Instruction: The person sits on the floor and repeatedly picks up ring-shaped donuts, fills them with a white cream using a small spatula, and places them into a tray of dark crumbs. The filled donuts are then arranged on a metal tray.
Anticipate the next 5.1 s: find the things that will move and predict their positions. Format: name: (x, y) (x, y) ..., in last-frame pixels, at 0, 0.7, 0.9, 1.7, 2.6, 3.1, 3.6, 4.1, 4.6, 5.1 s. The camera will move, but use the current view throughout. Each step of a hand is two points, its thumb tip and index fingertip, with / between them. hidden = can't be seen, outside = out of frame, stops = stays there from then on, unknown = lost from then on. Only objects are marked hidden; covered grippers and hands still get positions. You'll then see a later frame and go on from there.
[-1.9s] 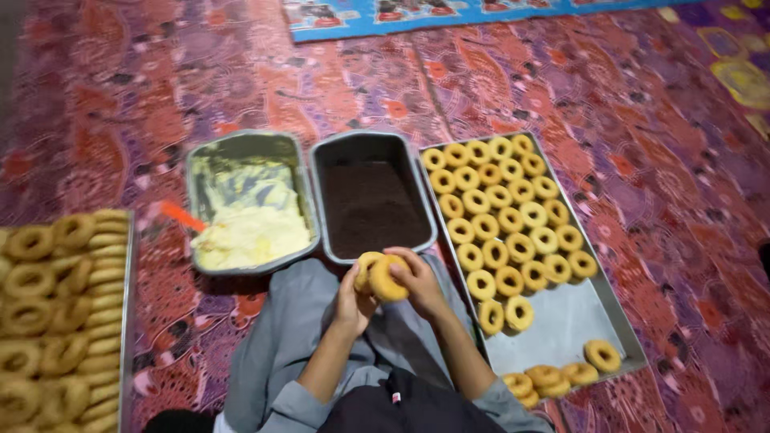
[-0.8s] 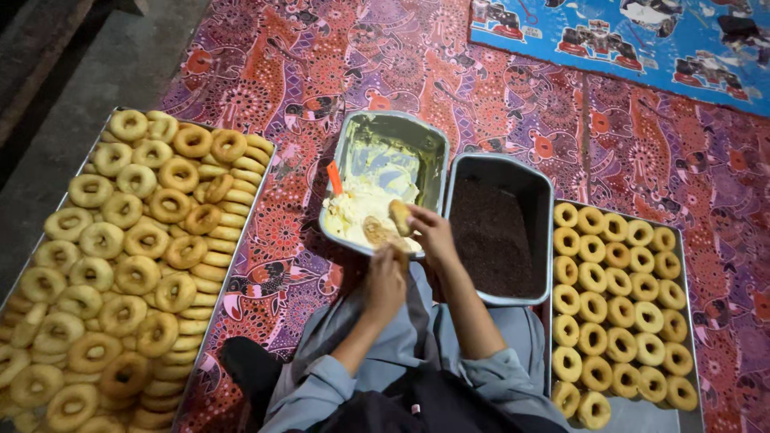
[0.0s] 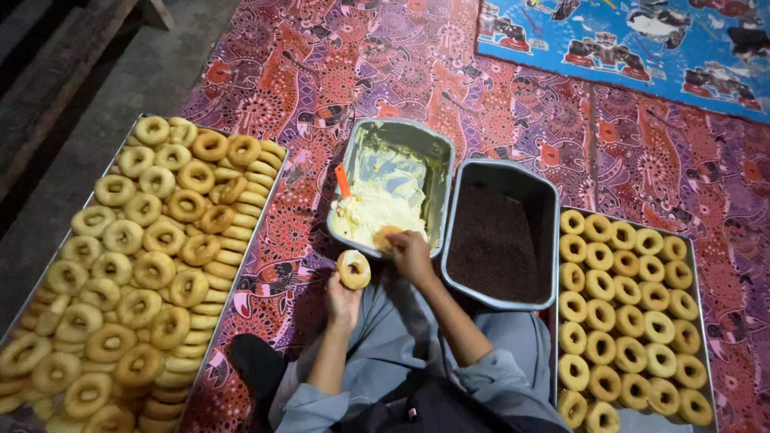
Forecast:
golden ring donut: (353, 268) (378, 258) (404, 259) (474, 247) (617, 368) hidden hidden hidden hidden hidden
golden ring donut: (389, 237) (408, 255) (423, 251) (514, 261) (630, 365) (631, 407) (624, 416) stops
golden ring donut: outside outside outside outside outside outside outside outside (616, 355) (392, 282)
golden ring donut: outside outside outside outside outside outside outside outside (638, 361) (430, 264)
left hand: (336, 270)/(347, 257) (366, 263)/(374, 249) (396, 261)/(403, 250) (465, 244)/(471, 246) (487, 261)/(480, 235) (475, 260)/(471, 240) (455, 276)/(450, 256) (454, 290)/(451, 270) (496, 325)/(499, 308) (375, 270)/(385, 259)
right hand: (392, 244)/(387, 233) (412, 272)/(408, 260) (432, 270)/(431, 257) (524, 265)/(523, 253) (636, 368)/(671, 384) (636, 395)/(662, 414) outside outside (612, 347)/(636, 343) (435, 270)/(430, 256)

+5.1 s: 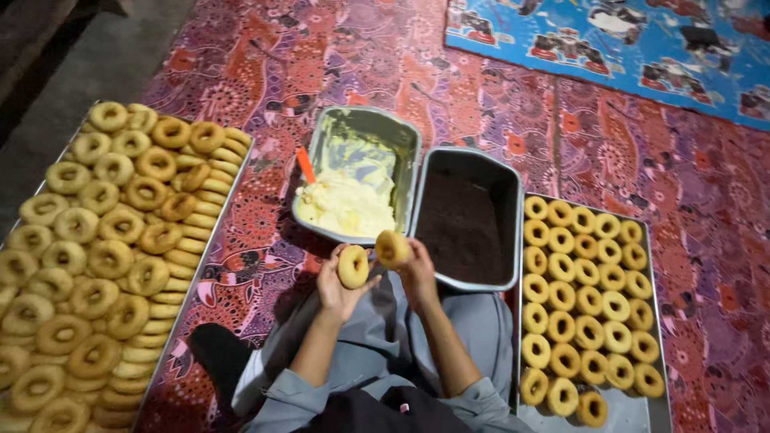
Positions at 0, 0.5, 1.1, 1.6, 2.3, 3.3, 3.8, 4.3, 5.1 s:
golden ring donut: (353, 266) (306, 248) (303, 242) (311, 243) (446, 248) (550, 305) hidden hidden hidden
golden ring donut: (392, 249) (340, 202) (318, 213) (318, 233) (482, 250) (560, 302) (620, 402) (610, 392) (610, 392)
golden ring donut: outside outside outside outside outside outside outside outside (494, 319)
golden ring donut: outside outside outside outside outside outside outside outside (502, 326)
left hand: (339, 257)/(350, 246) (287, 246)/(310, 240) (291, 248)/(307, 238) (301, 242)/(315, 231) (441, 248)/(439, 242) (457, 247)/(438, 214) (446, 246)/(438, 246) (435, 249)/(434, 243) (472, 302)/(478, 298)
right hand: (399, 256)/(395, 242) (333, 214)/(337, 206) (320, 233)/(321, 222) (331, 245)/(329, 231) (494, 252)/(488, 246) (566, 311)/(567, 307) (629, 396)/(633, 397) (576, 415)/(590, 430) (477, 334)/(495, 305)

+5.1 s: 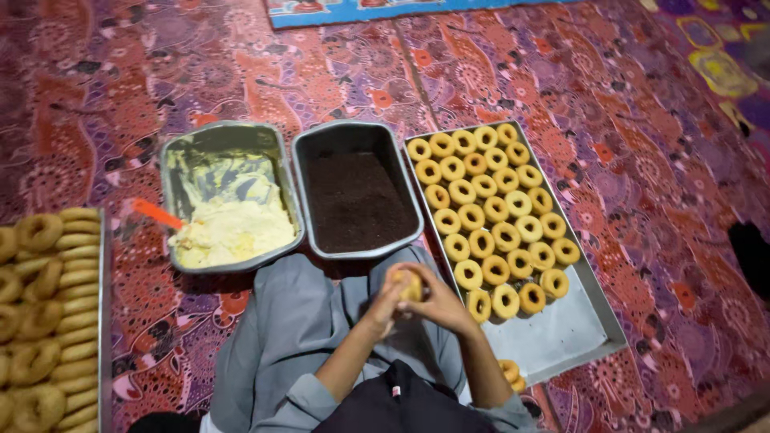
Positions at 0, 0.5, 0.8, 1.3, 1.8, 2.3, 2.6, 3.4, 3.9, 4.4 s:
golden ring donut: (402, 284) (266, 308) (212, 314) (196, 303) (199, 298) (205, 281) (261, 268) (347, 212) (375, 209) (597, 314)
golden ring donut: (411, 286) (275, 294) (211, 289) (186, 288) (185, 280) (207, 276) (258, 248) (374, 201) (389, 208) (600, 313)
left hand: (398, 273)/(404, 267) (264, 292)/(280, 278) (213, 308)/(228, 293) (200, 301)/(220, 280) (201, 298)/(219, 279) (206, 292)/(223, 271) (255, 269)/(271, 254) (338, 220)/(348, 216) (360, 217)/(366, 212) (280, 260)/(279, 250)
right hand: (412, 300)/(418, 266) (288, 290)/(286, 272) (240, 296)/(235, 278) (223, 290)/(217, 280) (218, 284)/(211, 272) (238, 288)/(226, 275) (285, 263)/(279, 251) (385, 211)/(384, 198) (398, 211)/(392, 206) (604, 306)/(602, 307)

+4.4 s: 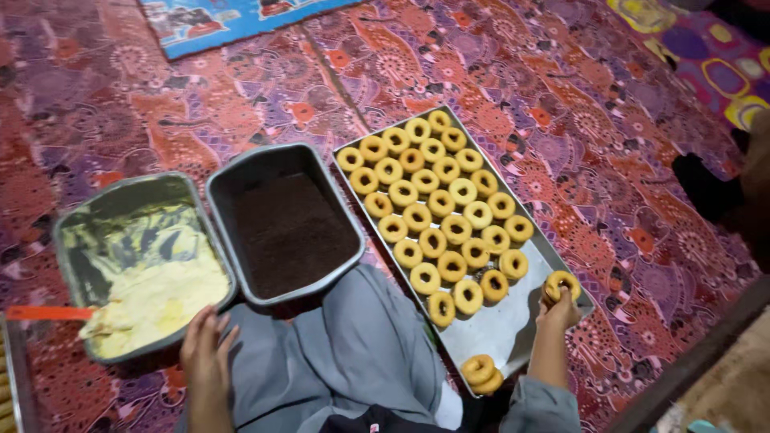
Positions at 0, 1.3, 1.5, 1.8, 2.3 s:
golden ring donut: (562, 286) (534, 258) stops
golden ring donut: (487, 382) (421, 327) (307, 350) (235, 355) (159, 378)
golden ring donut: (478, 369) (426, 318) (316, 347) (234, 353) (122, 310)
left hand: (213, 321)/(213, 308) (275, 342)/(281, 330) (296, 324)/(307, 307) (218, 348)/(237, 323) (135, 389)/(158, 364)
right hand: (565, 276)/(564, 277) (416, 334)/(423, 308) (323, 352)/(325, 324) (239, 341)/(240, 327) (156, 319)/(150, 306)

